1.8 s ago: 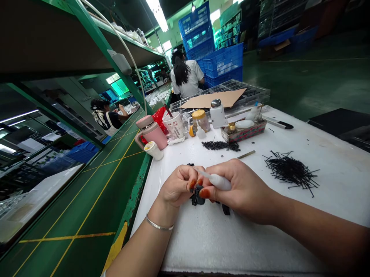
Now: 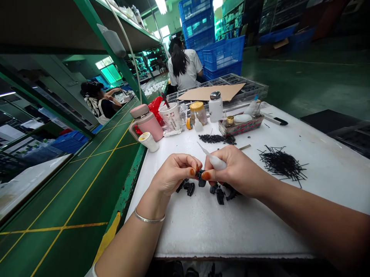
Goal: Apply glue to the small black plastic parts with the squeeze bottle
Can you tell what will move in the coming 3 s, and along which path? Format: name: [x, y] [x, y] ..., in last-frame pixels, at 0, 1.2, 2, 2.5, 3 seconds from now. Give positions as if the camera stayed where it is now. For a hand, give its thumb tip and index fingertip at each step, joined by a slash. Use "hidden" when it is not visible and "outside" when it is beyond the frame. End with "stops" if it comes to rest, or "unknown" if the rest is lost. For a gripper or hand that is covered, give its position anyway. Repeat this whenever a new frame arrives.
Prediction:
small white squeeze glue bottle: [216, 162] [222, 167] [211, 174] [221, 162] [234, 148]
left hand: [201, 171]/[196, 173] [182, 147]/[182, 142] [181, 147]/[182, 147] [179, 148]/[180, 151] [171, 141]/[171, 140]
right hand: [202, 177]/[210, 180] [221, 181]/[221, 181] [199, 178]/[202, 180] unknown

